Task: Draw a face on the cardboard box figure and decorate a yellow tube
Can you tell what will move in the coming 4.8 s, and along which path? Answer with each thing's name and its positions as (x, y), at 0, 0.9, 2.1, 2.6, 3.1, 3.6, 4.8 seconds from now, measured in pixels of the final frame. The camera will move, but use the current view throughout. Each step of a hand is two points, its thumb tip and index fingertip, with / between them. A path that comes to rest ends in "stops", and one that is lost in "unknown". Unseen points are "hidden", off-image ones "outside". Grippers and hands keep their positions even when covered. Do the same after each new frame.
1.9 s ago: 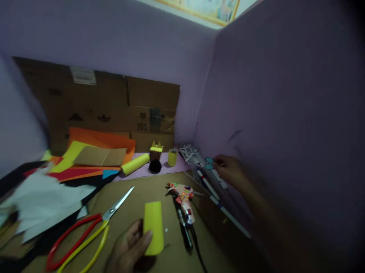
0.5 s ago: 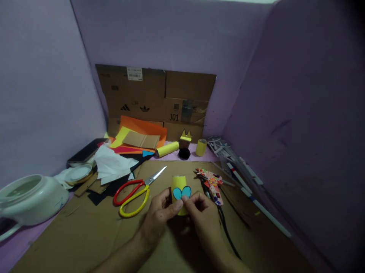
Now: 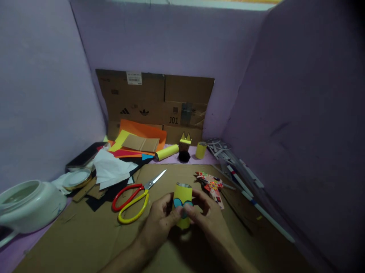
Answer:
yellow paper-covered tube: (183, 205) (188, 206) (184, 214) (183, 210) (184, 212) stops
left hand: (187, 205)/(187, 198) (190, 212)/(195, 196) (188, 212)/(186, 206) (187, 209)/(184, 206) (191, 209)/(186, 207) (191, 209)/(186, 207) (188, 209)/(190, 208)
right hand: (183, 204)/(184, 193) (183, 217)/(188, 203) (184, 206)/(178, 205) (185, 202)/(178, 199) (184, 205)/(179, 200) (184, 207)/(179, 201) (184, 209)/(179, 202)

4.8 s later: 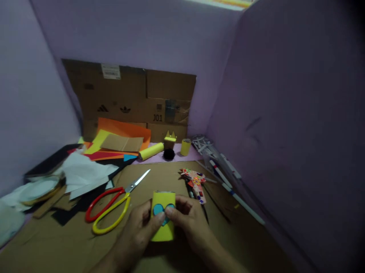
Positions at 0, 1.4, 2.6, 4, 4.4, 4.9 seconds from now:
yellow paper-covered tube: (164, 216) (161, 209) (161, 209) (150, 202) stops
blue paper heart: (164, 212) (158, 204) (159, 204) (162, 211) stops
white marker with red band: hidden hidden hidden (179, 214) (203, 186) (249, 152)
left hand: (168, 210)/(172, 207) (167, 204)/(161, 210) (167, 205)/(160, 210) (147, 191)/(146, 184) (147, 195)/(150, 193) (148, 197)/(152, 196)
right hand: (164, 211)/(160, 204) (255, 194)/(248, 194) (242, 188)/(243, 189) (170, 203)/(169, 216) (197, 182)/(193, 186) (246, 134)/(259, 145)

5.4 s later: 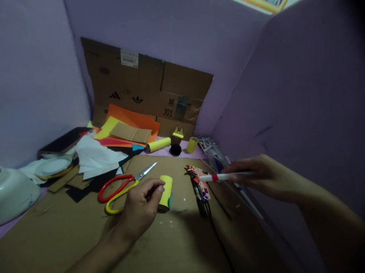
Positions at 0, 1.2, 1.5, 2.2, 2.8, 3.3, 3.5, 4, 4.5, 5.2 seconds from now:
white marker with red band: hidden (204, 228) (199, 224) (197, 228) (192, 232) (181, 206) (137, 177) (122, 155) (148, 182) (192, 168)
left hand: (162, 186)/(165, 185) (185, 220)/(187, 215) (182, 213)/(180, 212) (177, 214)/(182, 219) (179, 225)/(184, 227) (174, 199)/(177, 197) (128, 180)/(132, 183) (89, 178)/(94, 177) (98, 158)/(96, 156) (148, 181)/(148, 180)

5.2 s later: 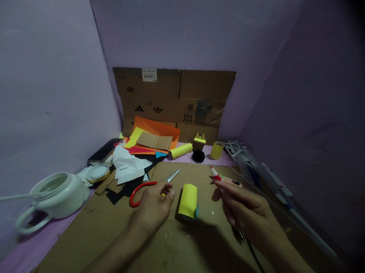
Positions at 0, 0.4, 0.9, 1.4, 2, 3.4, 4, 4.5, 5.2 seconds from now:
yellow paper-covered tube: (188, 202) (190, 200) (194, 194) (205, 212) (199, 218) (201, 214) (201, 218) (203, 218) (204, 221)
blue paper heart: (197, 211) (197, 211) (197, 209) (207, 227) (198, 218) (203, 220) (202, 215) (202, 213) (202, 216)
white marker with red band: (220, 180) (220, 192) (226, 197) (220, 199) (204, 197) (215, 202) (215, 201) (217, 202) (217, 204)
left hand: (173, 190)/(173, 188) (197, 210)/(180, 184) (199, 204)/(189, 183) (209, 221)/(199, 198) (194, 214)/(190, 216) (203, 225)/(201, 214) (207, 220)/(205, 212) (210, 222)/(208, 207) (211, 220)/(205, 212)
right hand: (222, 193)/(213, 180) (223, 194)/(213, 180) (210, 199)/(215, 185) (208, 207)/(208, 190) (206, 212)/(200, 192) (201, 220)/(206, 198) (201, 214)/(206, 199) (204, 209)/(208, 198) (205, 215)/(207, 201)

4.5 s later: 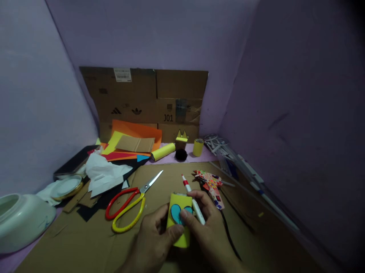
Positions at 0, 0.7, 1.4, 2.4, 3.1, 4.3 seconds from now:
yellow paper-covered tube: (180, 220) (180, 223) (179, 223) (180, 232) (173, 224) (177, 230)
blue paper heart: (181, 215) (180, 218) (180, 218) (178, 227) (172, 216) (180, 222)
white marker with red band: (194, 200) (193, 203) (193, 201) (189, 202) (193, 194) (217, 200)
left hand: (185, 223)/(187, 207) (186, 221)/(183, 212) (185, 221)/(184, 210) (187, 240)/(189, 225) (184, 227)/(183, 217) (183, 225)/(179, 230)
right hand: (180, 210)/(186, 198) (181, 217)/(184, 201) (180, 214)/(186, 202) (176, 221)/(190, 212) (179, 223)/(186, 191) (223, 194)/(209, 196)

